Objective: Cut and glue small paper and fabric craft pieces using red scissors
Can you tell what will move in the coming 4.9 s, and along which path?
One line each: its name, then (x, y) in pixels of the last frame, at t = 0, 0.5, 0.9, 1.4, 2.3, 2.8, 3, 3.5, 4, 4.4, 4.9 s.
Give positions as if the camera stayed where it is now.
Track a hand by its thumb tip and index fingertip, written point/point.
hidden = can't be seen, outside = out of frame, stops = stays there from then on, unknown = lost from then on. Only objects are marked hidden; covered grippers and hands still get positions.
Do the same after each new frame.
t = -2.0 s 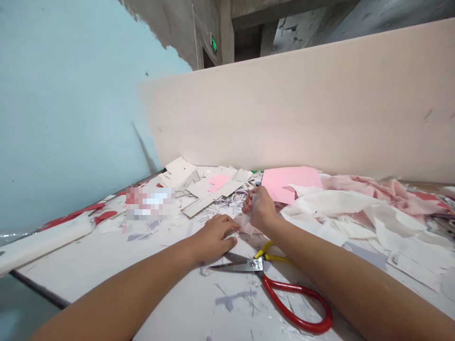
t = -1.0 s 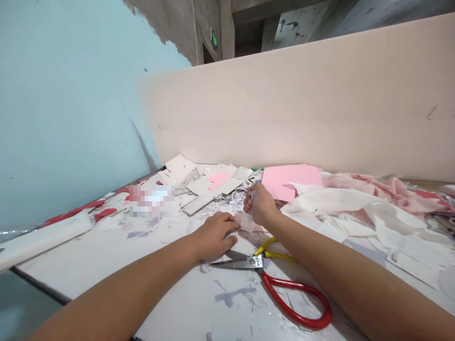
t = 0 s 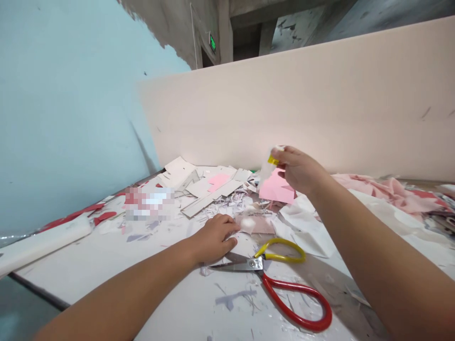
small glue bottle with yellow label: (271, 163) (288, 180) (288, 206) (286, 203) stops
right hand: (274, 150)/(281, 152) (284, 193)/(286, 182) (281, 220)/(278, 209) (298, 200)/(298, 189) (259, 221)/(256, 223) (259, 222)/(258, 224) (259, 218)/(261, 221) (267, 213)/(267, 213) (265, 219)/(264, 219) (258, 221)/(257, 221) (252, 223)/(251, 225)

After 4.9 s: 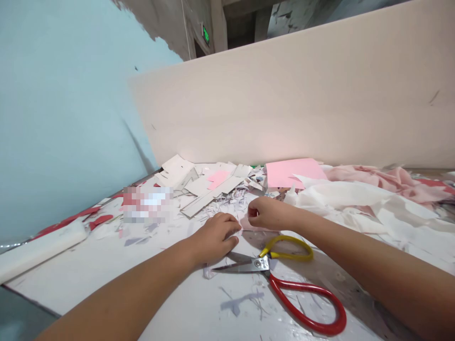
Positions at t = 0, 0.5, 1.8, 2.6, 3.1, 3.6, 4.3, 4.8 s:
left hand: (236, 238)/(244, 232) (234, 233)/(241, 229) (244, 245)/(250, 230) (244, 245)/(248, 227) (244, 245)/(247, 222) (244, 245)/(247, 223) (245, 244)/(248, 224) (244, 245)/(248, 229)
right hand: (256, 220)/(254, 223) (246, 217)/(247, 217) (259, 233)/(251, 231) (260, 233)/(253, 231) (259, 233)/(253, 230) (260, 234)/(255, 232) (260, 234)/(256, 223) (260, 233)/(257, 230)

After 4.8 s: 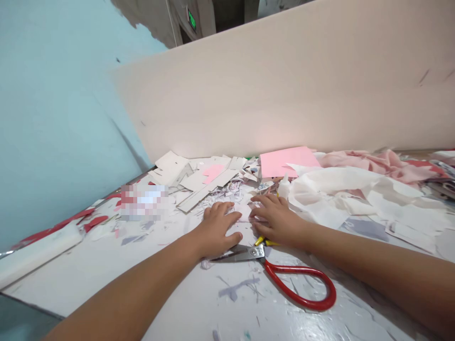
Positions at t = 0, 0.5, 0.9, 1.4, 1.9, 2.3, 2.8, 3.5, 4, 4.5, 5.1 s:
pale pink fabric strip: (245, 214) (245, 213) (245, 213) (246, 213) (246, 214) (250, 214) (255, 213) stops
left hand: (239, 235)/(243, 220) (239, 235)/(244, 223) (239, 235)/(245, 223) (239, 230)/(240, 216) (241, 231)/(242, 213) (244, 232)/(244, 216) (242, 230)/(243, 204) (220, 203)/(244, 200) (232, 217)/(251, 205) (242, 226)/(253, 207) (241, 224)/(253, 207)
right hand: (255, 222)/(252, 221) (254, 224)/(250, 221) (254, 226)/(249, 220) (254, 223)/(254, 217) (253, 225)/(252, 216) (255, 222)/(249, 210) (255, 223)/(251, 209) (254, 210)/(250, 207) (255, 205)/(255, 210) (258, 208)/(260, 213) (259, 208)/(262, 213)

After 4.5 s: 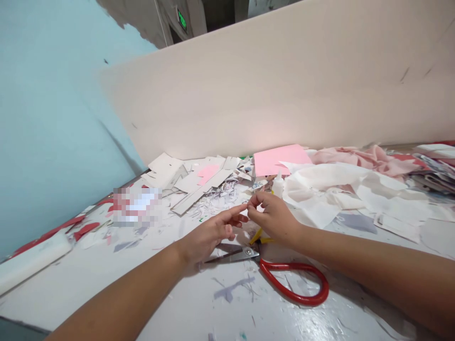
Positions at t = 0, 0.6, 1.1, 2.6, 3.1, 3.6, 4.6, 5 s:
left hand: (235, 227)/(247, 207) (234, 225)/(247, 207) (230, 222)/(245, 207) (235, 213)/(244, 210) (236, 213)/(242, 210) (236, 217)/(246, 212) (237, 222)/(245, 214) (238, 226)/(246, 217)
right hand: (252, 208)/(254, 213) (252, 208)/(255, 212) (255, 204)/(256, 208) (239, 224)/(242, 231) (242, 220)/(245, 227) (244, 217)/(246, 224) (240, 227)/(238, 232) (239, 230)/(243, 237)

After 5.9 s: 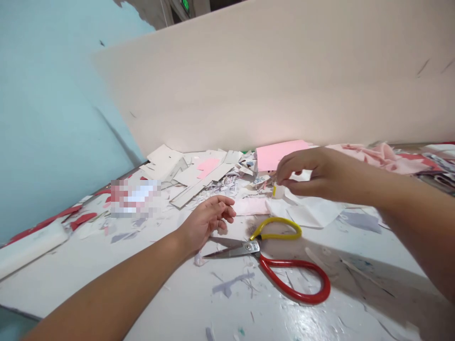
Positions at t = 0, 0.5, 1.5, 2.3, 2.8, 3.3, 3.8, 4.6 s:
scissors with red and yellow handles: (259, 250) (259, 250) (259, 250) (262, 249) (272, 220) (266, 207) (263, 221) (267, 202)
small whitish fabric piece: hidden hidden (245, 225) (224, 208) (198, 182) (210, 192) (210, 194) (251, 233)
left hand: (226, 202)/(232, 205) (233, 210)/(236, 210) (248, 221)/(246, 218) (236, 212)/(224, 195) (201, 184)/(191, 178) (215, 191)/(207, 194) (215, 193)/(214, 201) (260, 234)/(252, 233)
right hand: (285, 186)/(282, 187) (291, 199)/(273, 196) (268, 218)/(261, 219) (287, 271)/(280, 250) (291, 246)/(291, 229) (274, 238)/(286, 235) (263, 256)/(275, 246) (262, 231)/(267, 222)

